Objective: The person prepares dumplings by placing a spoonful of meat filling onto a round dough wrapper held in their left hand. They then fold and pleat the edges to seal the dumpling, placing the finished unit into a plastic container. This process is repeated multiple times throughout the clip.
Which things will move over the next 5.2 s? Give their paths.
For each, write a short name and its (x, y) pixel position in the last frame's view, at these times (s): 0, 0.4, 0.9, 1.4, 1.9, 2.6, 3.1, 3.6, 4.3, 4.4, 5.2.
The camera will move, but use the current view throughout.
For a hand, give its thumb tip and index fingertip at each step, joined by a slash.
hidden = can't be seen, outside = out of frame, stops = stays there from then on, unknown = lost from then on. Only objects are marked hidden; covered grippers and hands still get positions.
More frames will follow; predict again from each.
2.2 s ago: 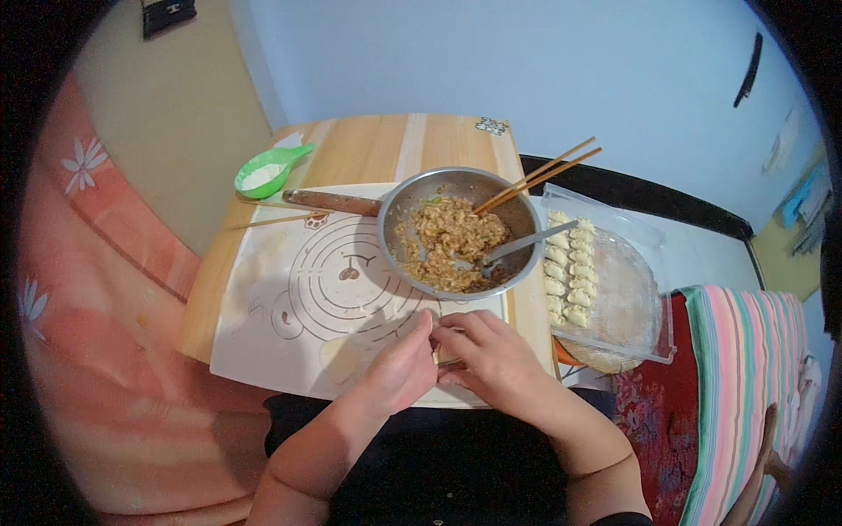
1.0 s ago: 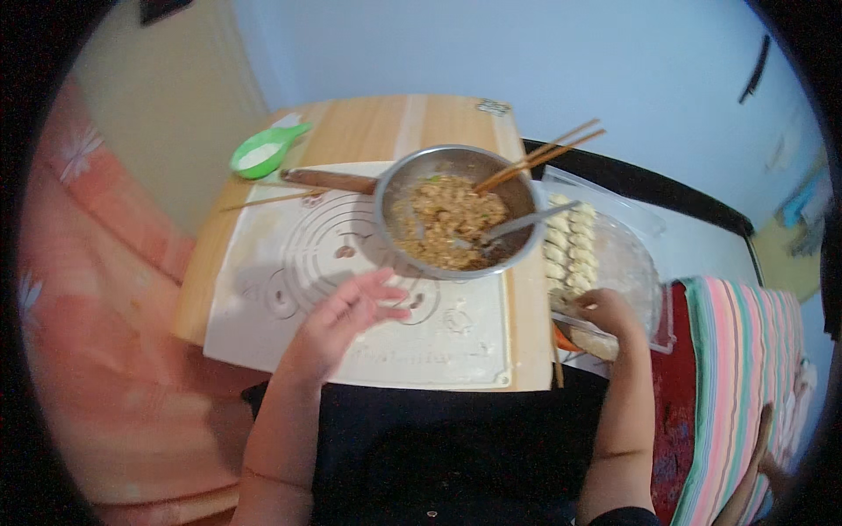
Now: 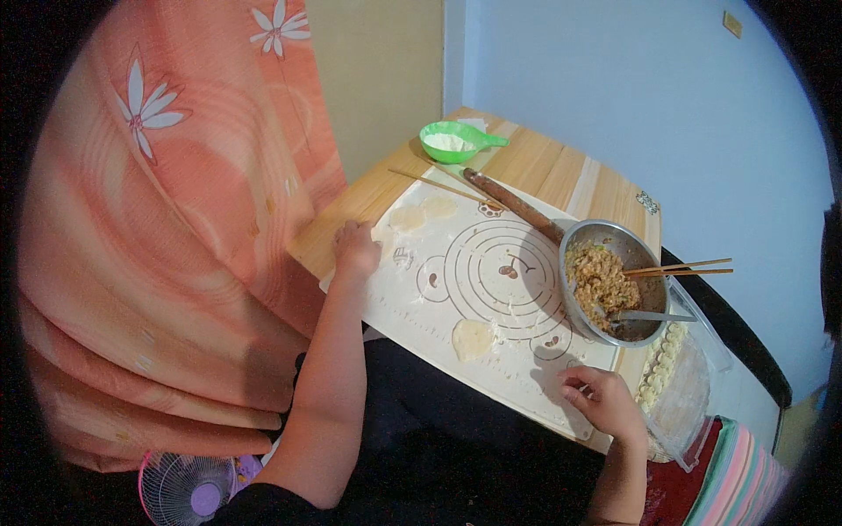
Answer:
round dough wrapper: (372, 237) (379, 231) (566, 343) (556, 349) (547, 326) (529, 294) (531, 293) (532, 299) (536, 289) (535, 285) (561, 303)
flat metal filling spatula: (654, 316) (654, 316) (654, 316) (654, 316) (654, 316) (630, 303) (615, 319) (619, 321) (633, 308) (633, 309) (613, 335)
left hand: (375, 242)/(369, 227) (381, 232)/(377, 227) (541, 345)/(557, 318) (559, 334)/(569, 337) (543, 304)/(554, 312) (515, 275)/(531, 278) (513, 276)/(533, 277) (515, 286)/(535, 288) (514, 275)/(536, 277) (515, 273)/(537, 275) (537, 272)/(571, 291)
right hand: (564, 393)/(567, 377) (549, 380)/(547, 369) (578, 332)/(551, 329) (574, 341)/(573, 323) (641, 348)/(632, 350) (656, 311)/(651, 314) (629, 320)/(619, 323) (650, 315)/(632, 321) (669, 317)/(653, 317) (670, 317)/(654, 317) (657, 355)/(646, 346)

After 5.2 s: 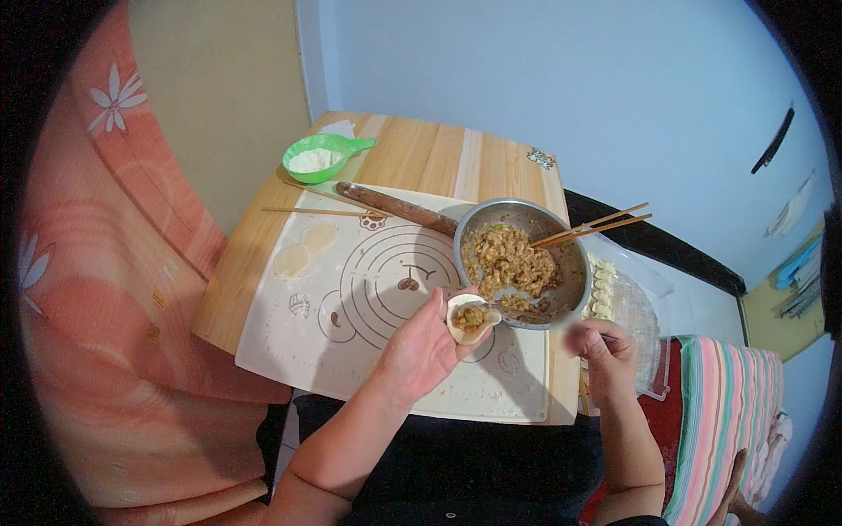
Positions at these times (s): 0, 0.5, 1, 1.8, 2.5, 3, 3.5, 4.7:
round dough wrapper: (468, 318) (476, 342) (478, 346) (478, 344) (500, 368) (500, 377) (506, 378) (498, 382)
flat metal filling spatula: (537, 326) (523, 335) (531, 332) (587, 292) (520, 306) stops
left hand: (435, 287)/(479, 292) (444, 301)/(492, 314) (447, 306)/(496, 321) (454, 309)/(497, 320) (483, 366)/(511, 341) (494, 384)/(516, 348) (500, 370)/(520, 354) (500, 381)/(513, 360)
right hand: (590, 333)/(576, 324) (583, 334)/(574, 331) (588, 331)/(583, 327) (611, 300)/(608, 297) (516, 387)/(522, 376) (517, 392)/(523, 379) (516, 394)/(517, 384) (506, 403)/(508, 398)

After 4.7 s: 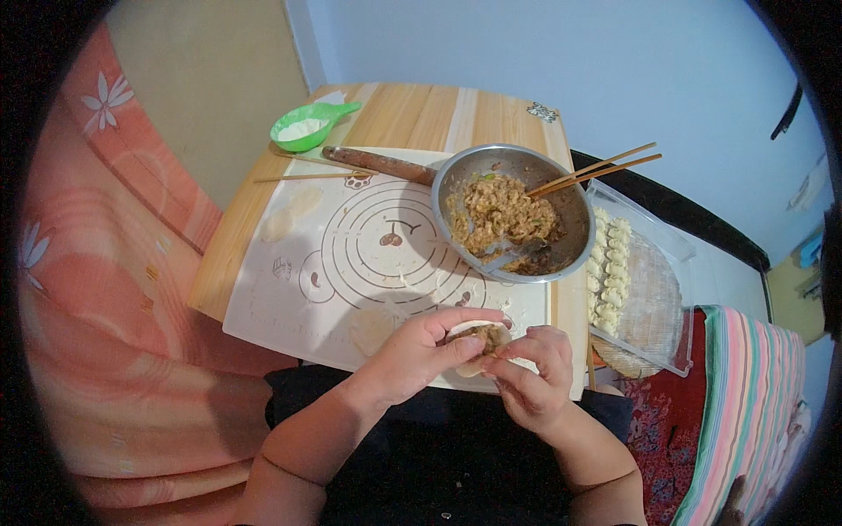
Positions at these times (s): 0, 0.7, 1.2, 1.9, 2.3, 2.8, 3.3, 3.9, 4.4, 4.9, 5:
left hand: (482, 343)/(500, 319) (488, 351)/(495, 296) (477, 346)/(486, 302) (468, 343)/(479, 304) (470, 349)/(480, 307) (471, 354)/(484, 316) (472, 355)/(484, 318) (476, 359)/(492, 323) (477, 360)/(486, 318) (481, 371)/(490, 337) (483, 372)/(493, 343)
right hand: (492, 370)/(490, 363) (500, 343)/(503, 335) (502, 353)/(510, 320) (508, 341)/(510, 330) (508, 339)/(515, 317) (510, 351)/(512, 341) (513, 351)/(526, 333) (510, 356)/(511, 344) (508, 357)/(515, 337) (505, 362)/(503, 349) (507, 363)/(503, 350)

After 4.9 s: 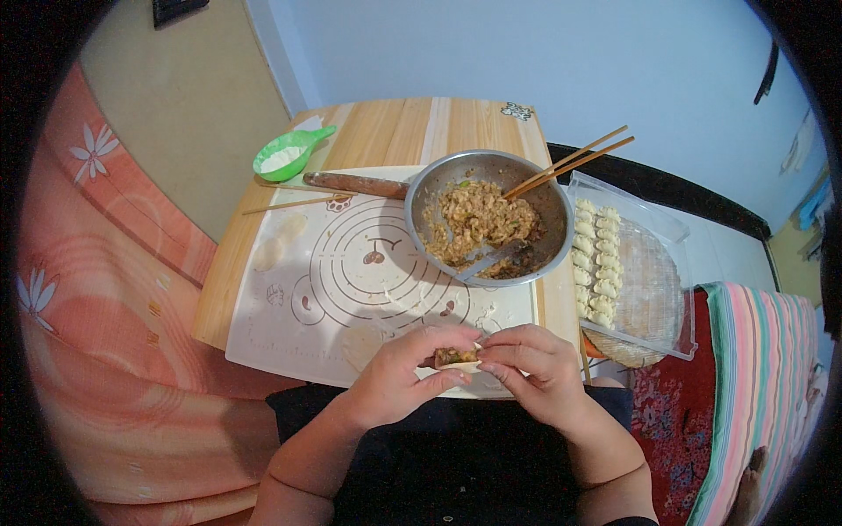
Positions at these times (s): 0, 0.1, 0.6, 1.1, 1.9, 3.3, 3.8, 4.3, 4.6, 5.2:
round dough wrapper: (457, 358) (456, 359) (462, 350) (464, 356) (472, 341) (474, 343) stops
left hand: (465, 377)/(471, 343) (467, 378)/(474, 349) (467, 372)/(469, 348) (467, 372)/(470, 354) (474, 368)/(478, 331) (480, 364)/(487, 334) (482, 356)/(493, 331) (479, 359)/(486, 333) (479, 362)/(485, 324) (479, 349)/(488, 322)
right hand: (488, 367)/(483, 354) (490, 368)/(484, 355) (491, 360)/(496, 346) (486, 363)/(485, 351) (493, 354)/(502, 327) (492, 355)/(490, 335) (498, 348)/(499, 332) (492, 354)/(488, 329) (492, 357)/(483, 339) (496, 347)/(493, 332)

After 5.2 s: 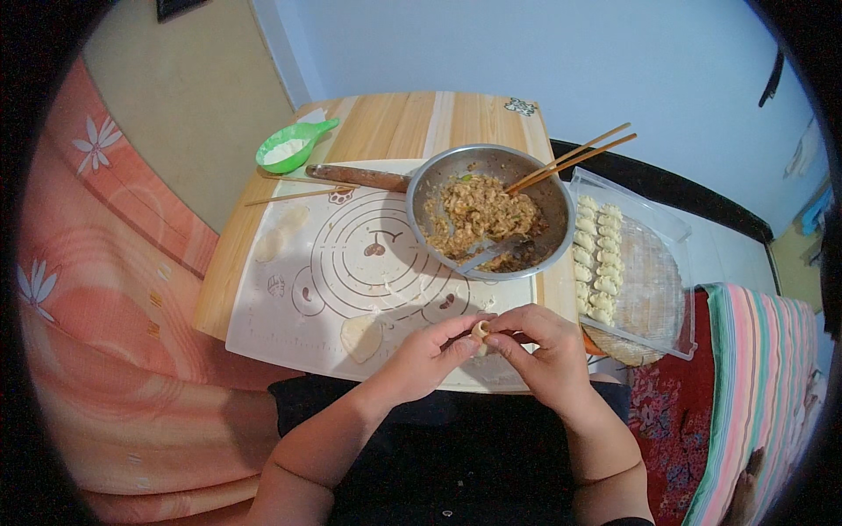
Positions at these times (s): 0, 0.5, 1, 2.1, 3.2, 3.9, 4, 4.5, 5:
round dough wrapper: (480, 337) (483, 337) (482, 343) (442, 300) (437, 302) (453, 311) stops
left hand: (478, 343)/(488, 316) (480, 342)/(490, 319) (479, 342)/(487, 331) (421, 285)/(448, 283) (424, 300)/(441, 287) (446, 316)/(457, 300) (446, 317)/(457, 300) (441, 306)/(454, 291) (443, 305)/(460, 292)
right hand: (495, 340)/(492, 325) (498, 338)/(501, 323) (493, 334)/(495, 303) (493, 318)/(494, 319) (474, 333)/(474, 323) (460, 325)/(475, 328) (460, 324)/(476, 327) (463, 325)/(469, 334) (478, 320)/(487, 317)

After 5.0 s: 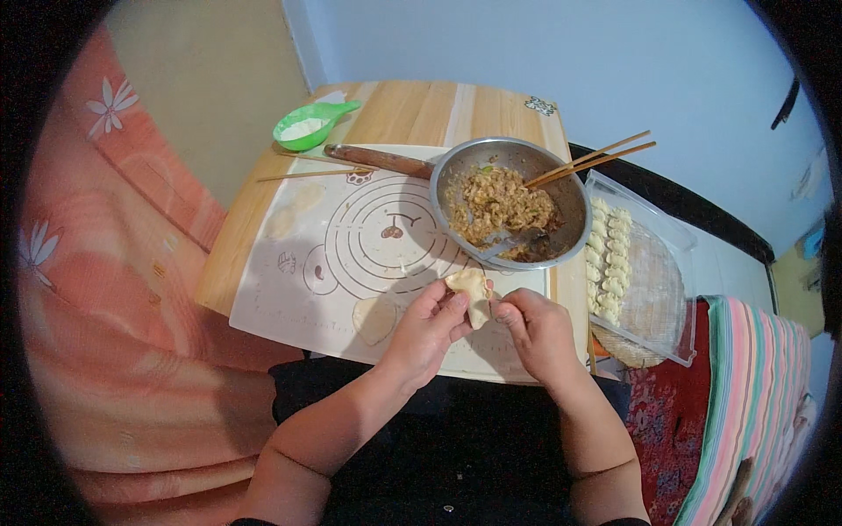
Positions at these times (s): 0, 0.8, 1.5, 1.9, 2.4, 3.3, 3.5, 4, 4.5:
round dough wrapper: (471, 292) (270, 224) (262, 232) (258, 236) (320, 249) (467, 301) (471, 299) (475, 291) (477, 288)
left hand: (460, 291)/(476, 279) (250, 227)/(272, 213) (245, 239)/(262, 224) (241, 241)/(260, 225) (298, 248)/(325, 234) (461, 300)/(473, 288) (466, 302)/(475, 285) (470, 294)/(479, 277) (473, 293)/(481, 276)
right hand: (494, 308)/(502, 306) (346, 220)/(349, 216) (326, 130)/(325, 118) (331, 126)/(336, 122) (372, 197)/(378, 196) (487, 298)/(483, 287) (486, 297)/(486, 289) (509, 288)/(507, 284) (497, 294)/(503, 296)

